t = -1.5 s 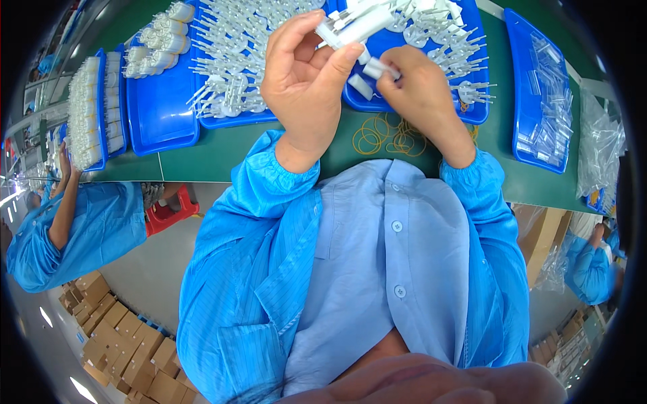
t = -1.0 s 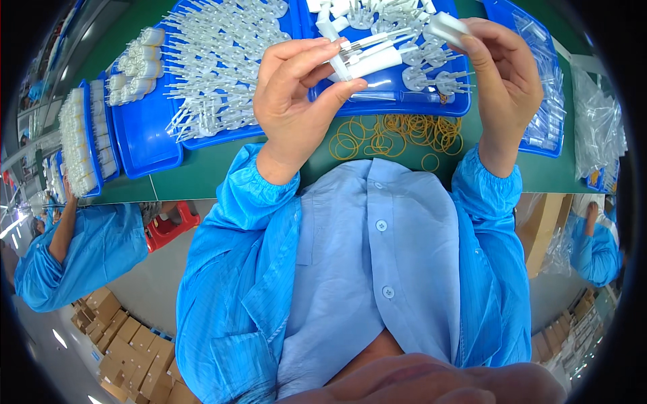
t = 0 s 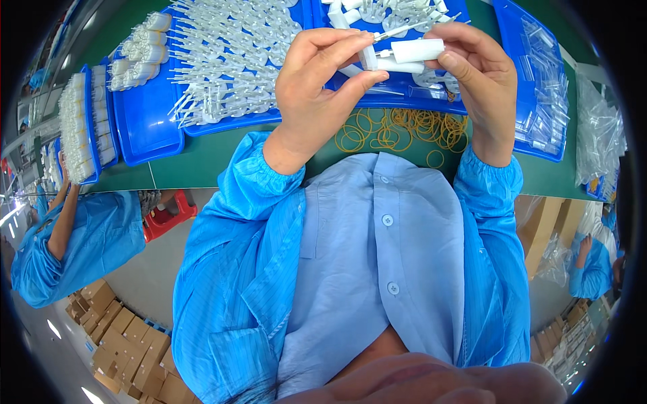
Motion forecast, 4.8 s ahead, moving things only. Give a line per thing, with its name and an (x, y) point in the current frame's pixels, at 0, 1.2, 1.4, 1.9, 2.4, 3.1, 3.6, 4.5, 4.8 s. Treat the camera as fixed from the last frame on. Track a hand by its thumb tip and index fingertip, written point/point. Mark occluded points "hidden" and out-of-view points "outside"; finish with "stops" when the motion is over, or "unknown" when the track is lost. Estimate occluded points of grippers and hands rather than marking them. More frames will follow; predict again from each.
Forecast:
white pronged plastic holder: (384, 56) (297, 17) (307, 14) (383, 51) (388, 56) (377, 55) (258, 23) (307, 19) (368, 43)
pair of white plastic sleeves: hidden hidden (360, 37) (442, 41) (428, 55) (391, 50) hidden hidden hidden
pair of white plastic sleeves: hidden hidden hidden hidden hidden hidden hidden (370, 32) (465, 28)
left hand: (378, 78)/(371, 40) (281, 35)/(265, 11) (306, 42)/(276, 12) (378, 77)/(362, 36) (371, 76)/(370, 40) (379, 76)/(371, 38) (251, 38)/(227, 20) (315, 44)/(274, 15) (363, 71)/(340, 30)
right hand: (446, 56)/(434, 38) (365, 50)/(360, 42) (381, 42)/(379, 33) (460, 46)/(456, 28) (458, 58)/(441, 38) (420, 57)/(411, 45) (352, 37)/(358, 25) (380, 39)/(379, 24) (477, 35)/(479, 4)

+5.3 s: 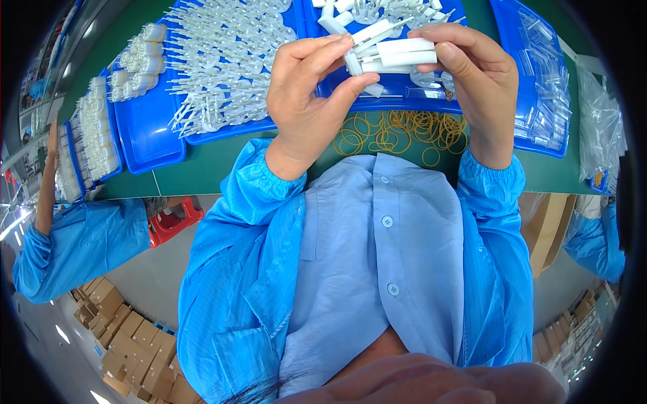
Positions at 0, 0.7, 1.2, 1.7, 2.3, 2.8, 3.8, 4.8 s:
white pronged plastic holder: (372, 53) (346, 42) (248, 31) (352, 42) (378, 54) (381, 55) (372, 60) (436, 57)
pair of white plastic sleeves: (407, 53) (357, 45) hidden hidden hidden hidden hidden hidden
pair of white plastic sleeves: hidden hidden hidden (437, 26) (429, 44) (409, 50) hidden hidden
left hand: (368, 79)/(352, 41) (338, 60)/(310, 24) (245, 53)/(213, 38) (349, 73)/(315, 35) (367, 79)/(352, 46) (374, 80)/(359, 51) (359, 80)/(348, 45) (423, 66)/(414, 32)
right hand: (443, 48)/(427, 30) (410, 40)/(399, 23) (336, 33)/(339, 25) (445, 31)/(439, 8) (447, 44)/(447, 27) (436, 48)/(426, 35) (421, 66)/(418, 48) (527, 71)/(503, 50)

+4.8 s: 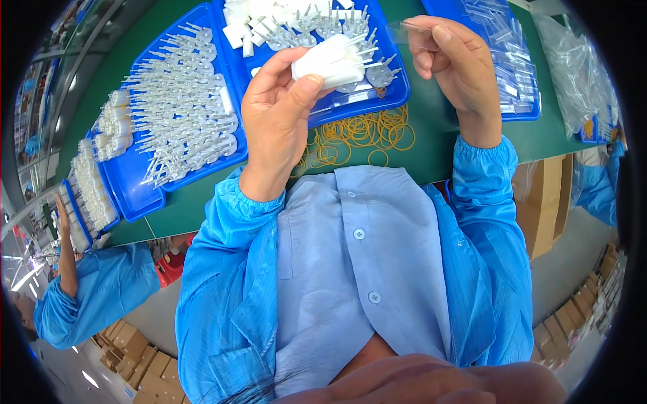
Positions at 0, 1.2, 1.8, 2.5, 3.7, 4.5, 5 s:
white pronged plastic holder: (329, 63) (323, 67) (324, 64) (311, 63) (329, 76) (333, 75) (334, 72)
clear plastic tube: (410, 33) (377, 57) (369, 57) (360, 67) (363, 55) (344, 43) (348, 39)
left hand: (313, 78)/(303, 47) (312, 83)/(296, 57) (307, 77)/(314, 59) (318, 84)/(308, 66) (331, 87)/(313, 73) (327, 86)/(317, 81) (317, 81)/(318, 78)
right hand: (444, 34)/(411, 23) (396, 54)/(385, 34) (383, 66)/(376, 43) (376, 71)/(365, 50) (383, 46)/(374, 45) (335, 104)/(350, 11) (336, 88)/(357, 9)

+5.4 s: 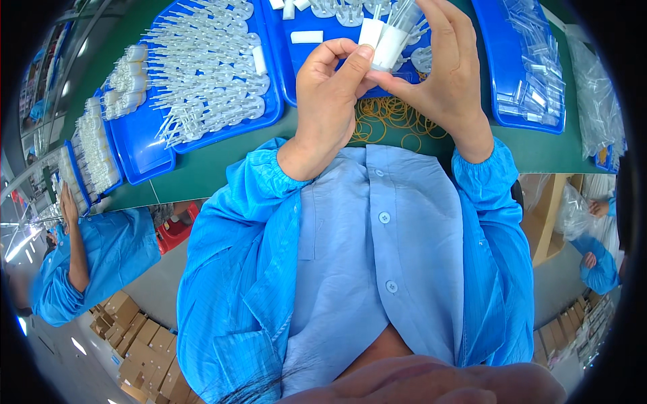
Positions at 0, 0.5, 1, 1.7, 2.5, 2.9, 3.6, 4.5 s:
white pronged plastic holder: (383, 44) (383, 43) (367, 35) (384, 39) (378, 41) (374, 43) (366, 40) (365, 41)
clear plastic tube: (403, 15) (395, 31) hidden hidden hidden hidden hidden hidden
clear plastic tube: hidden hidden hidden (498, 39) (426, 37) (410, 47) (466, 13) hidden
left hand: (365, 47)/(365, 48) (354, 44)/(363, 45) (359, 57)/(336, 34) (378, 64)/(362, 29) (384, 67)/(377, 35) (376, 59)/(370, 41) (334, 36)/(340, 29) (336, 36)/(342, 29)
right hand: (384, 65)/outside (384, 59)/(408, 15) (517, 40)/(523, 22) (515, 48)/(509, 33) (449, 35)/(447, 21) (434, 47)/(429, 22) (472, 21)/(481, 2) (485, 21)/(482, 12)

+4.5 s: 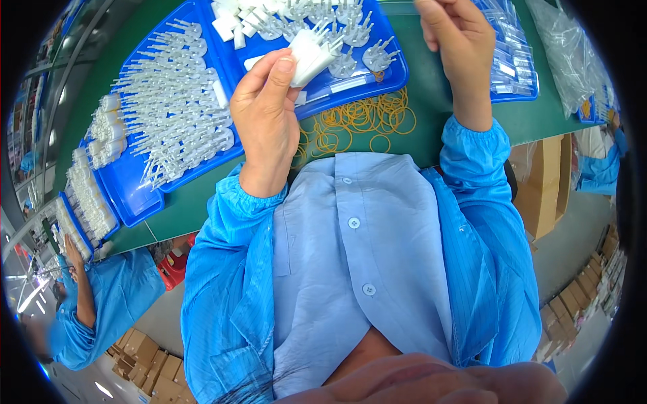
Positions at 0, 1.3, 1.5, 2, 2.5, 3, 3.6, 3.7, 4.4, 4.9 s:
white pronged plastic holder: (308, 57) (317, 58) (315, 59) (314, 60) (311, 54) (303, 54) (310, 59) (310, 60) (326, 62) (321, 61)
clear plastic tube: (404, 8) (349, 49) (348, 52) (360, 48) (367, 48) (361, 48) (359, 53) (358, 52) (356, 36) (329, 31)
left hand: (278, 60)/(286, 50) (317, 68)/(308, 55) (319, 73)/(311, 57) (326, 76)/(307, 68) (323, 79)/(313, 62) (319, 78)/(307, 58) (324, 77)/(316, 62) (326, 78)/(316, 64) (332, 79)/(316, 72) (317, 72)/(306, 73)
right hand: (423, 3)/outside (372, 47)/(358, 30) (371, 50)/(356, 32) (384, 48)/(366, 33) (391, 50)/(374, 32) (383, 52)/(366, 28) (380, 49)/(359, 32) (378, 46)/(358, 33) (373, 32)/(359, 11) (324, 85)/(323, 7)

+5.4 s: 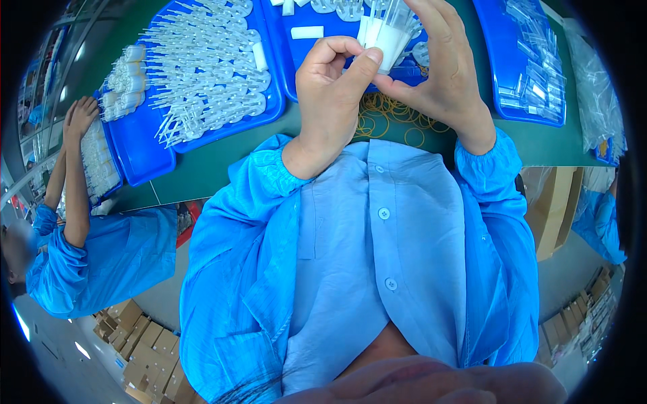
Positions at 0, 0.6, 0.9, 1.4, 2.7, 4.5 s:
white pronged plastic holder: (383, 42) (377, 37) (355, 29) (363, 28) (381, 33) (374, 35)
left hand: (372, 54)/(365, 50) (358, 49)/(358, 43) (360, 49)/(336, 33) (375, 54)/(337, 19) (368, 53)/(351, 37) (370, 51)/(365, 28)
right hand: (381, 62)/outside (382, 55)/(397, 19) (484, 10)/outside (540, 50)/(531, 33) (439, 32)/(436, 14) (464, 19)/(452, 1)

